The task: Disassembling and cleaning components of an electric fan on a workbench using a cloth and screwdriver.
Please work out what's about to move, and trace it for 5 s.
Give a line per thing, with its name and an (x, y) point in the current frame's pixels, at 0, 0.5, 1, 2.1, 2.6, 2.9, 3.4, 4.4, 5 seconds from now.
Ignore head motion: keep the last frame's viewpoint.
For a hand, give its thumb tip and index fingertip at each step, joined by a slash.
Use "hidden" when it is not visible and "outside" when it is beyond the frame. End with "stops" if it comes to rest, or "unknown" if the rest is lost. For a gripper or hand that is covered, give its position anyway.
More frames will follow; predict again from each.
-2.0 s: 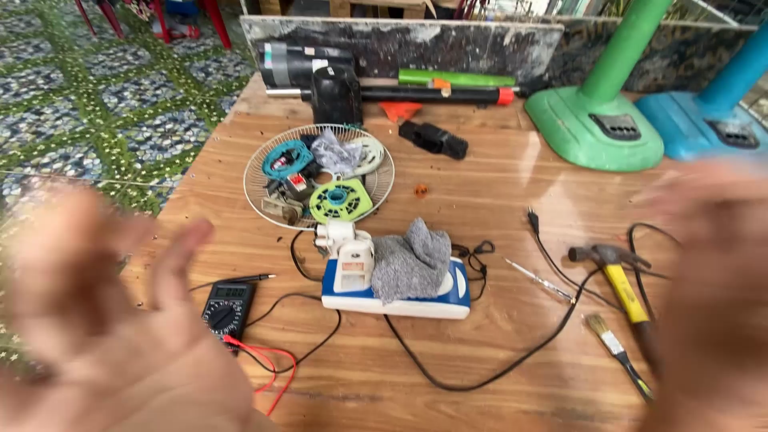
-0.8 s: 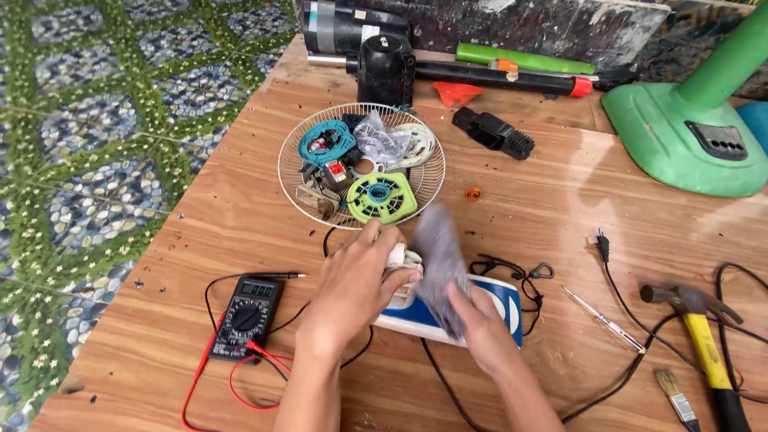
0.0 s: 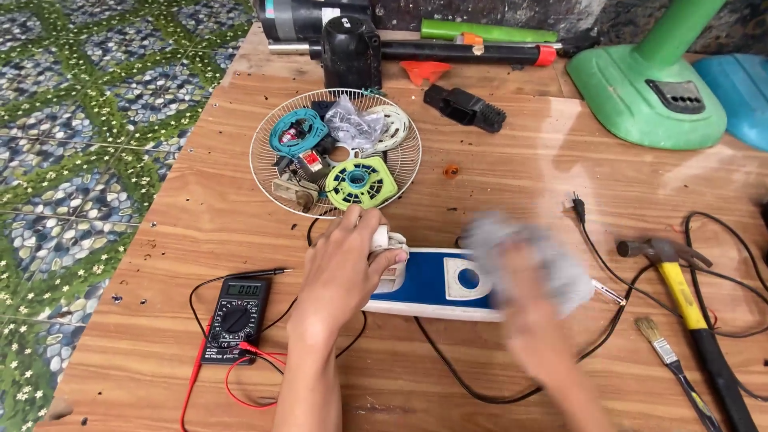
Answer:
grey cleaning cloth: (526, 262) (469, 291) (496, 294) (490, 285) (558, 254) (450, 276) (458, 265) (434, 269) (655, 242)
blue and white fan base: (434, 282) (432, 280) (429, 305) (430, 303) (432, 295) (423, 295) (418, 299) (420, 309) (447, 294)
left hand: (405, 251)/(378, 237) (406, 252)/(380, 238) (406, 255)/(387, 235) (409, 249)/(388, 227) (414, 247)/(393, 216) (415, 246)/(390, 219) (415, 252)/(394, 233) (419, 254)/(402, 221) (421, 247)/(400, 218)
right hand: (507, 298)/(497, 251) (454, 306)/(435, 278) (470, 288)/(458, 255) (476, 285)/(475, 244) (542, 269)/(549, 222) (442, 302)/(429, 267) (467, 280)/(464, 230) (453, 277)/(444, 260) (636, 254)/(640, 238)

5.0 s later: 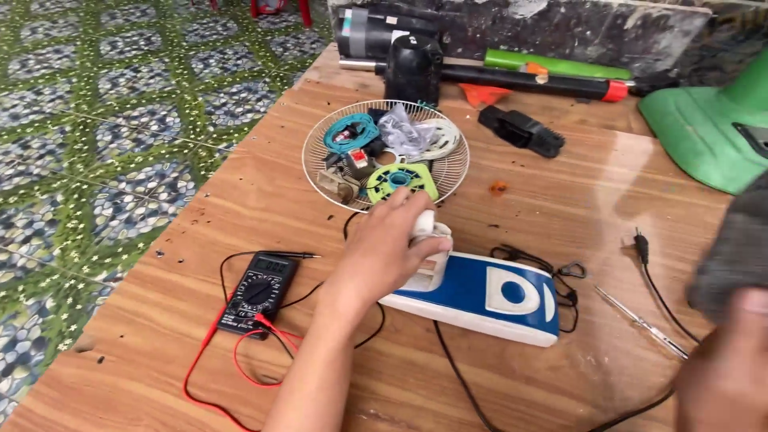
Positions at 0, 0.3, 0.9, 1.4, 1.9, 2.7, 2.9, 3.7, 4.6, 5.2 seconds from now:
grey cleaning cloth: (734, 252) (501, 279) (580, 266) (659, 264) (678, 269) (570, 325) (569, 309) (639, 318) (718, 353) (544, 341)
blue and white fan base: (470, 292) (445, 294) (463, 289) (463, 291) (463, 292) (473, 298) stops
left hand: (449, 244)/(431, 214) (445, 245)/(423, 222) (442, 246)/(425, 220) (443, 247)/(424, 232) (443, 248)/(423, 234) (570, 342)/(583, 281) (567, 305)/(576, 283) (566, 412)/(553, 317) (578, 330)/(573, 286) (384, 321)/(364, 317)
right hand: (709, 291)/(716, 275) (508, 316)/(513, 269) (663, 264)/(618, 239) (664, 271)/(695, 248) (729, 301)/(716, 255) (599, 333)/(594, 312) (601, 341)/(619, 315) (723, 340)/(721, 295) outside (763, 287)/(737, 244)

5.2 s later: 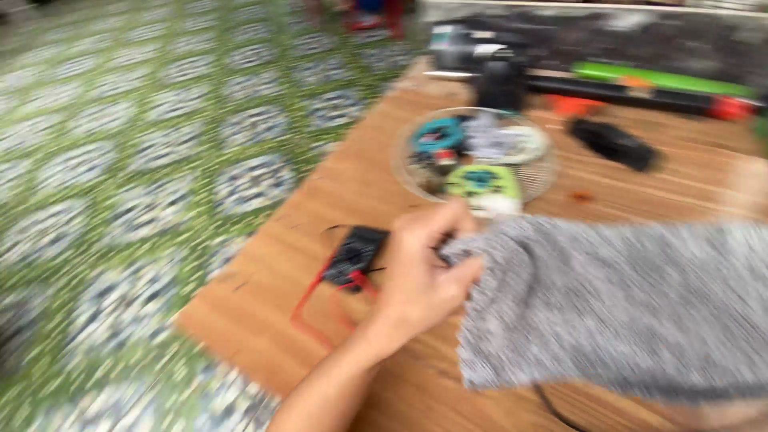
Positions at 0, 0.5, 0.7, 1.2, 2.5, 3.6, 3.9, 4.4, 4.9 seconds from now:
grey cleaning cloth: (612, 306) (418, 373) (387, 400) (432, 386) (429, 402) (427, 400) (433, 413) (424, 398) (455, 417)
left hand: (482, 261)/(472, 249) (349, 356)/(352, 347) (307, 326)/(312, 320) (356, 398)/(367, 369) (338, 398)/(344, 394) outside/(388, 392) (370, 380)/(377, 347) (353, 337)/(345, 336) (477, 395)/(484, 326)

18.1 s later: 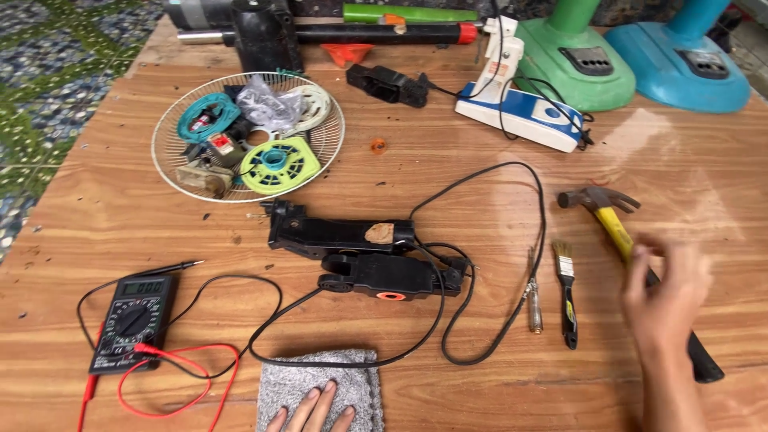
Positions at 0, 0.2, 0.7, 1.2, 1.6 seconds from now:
black fan neck housing with orange ring: (390, 277) (390, 277) (383, 265) (617, 128) (656, 148)
long black plastic bracket: (340, 233) (340, 233) (340, 233) (350, 225) (361, 194)
right hand: (632, 253)/(632, 242) (456, 303)/(455, 268) (384, 291)/(383, 233) (623, 160)/(613, 124) (696, 157)/(639, 126)

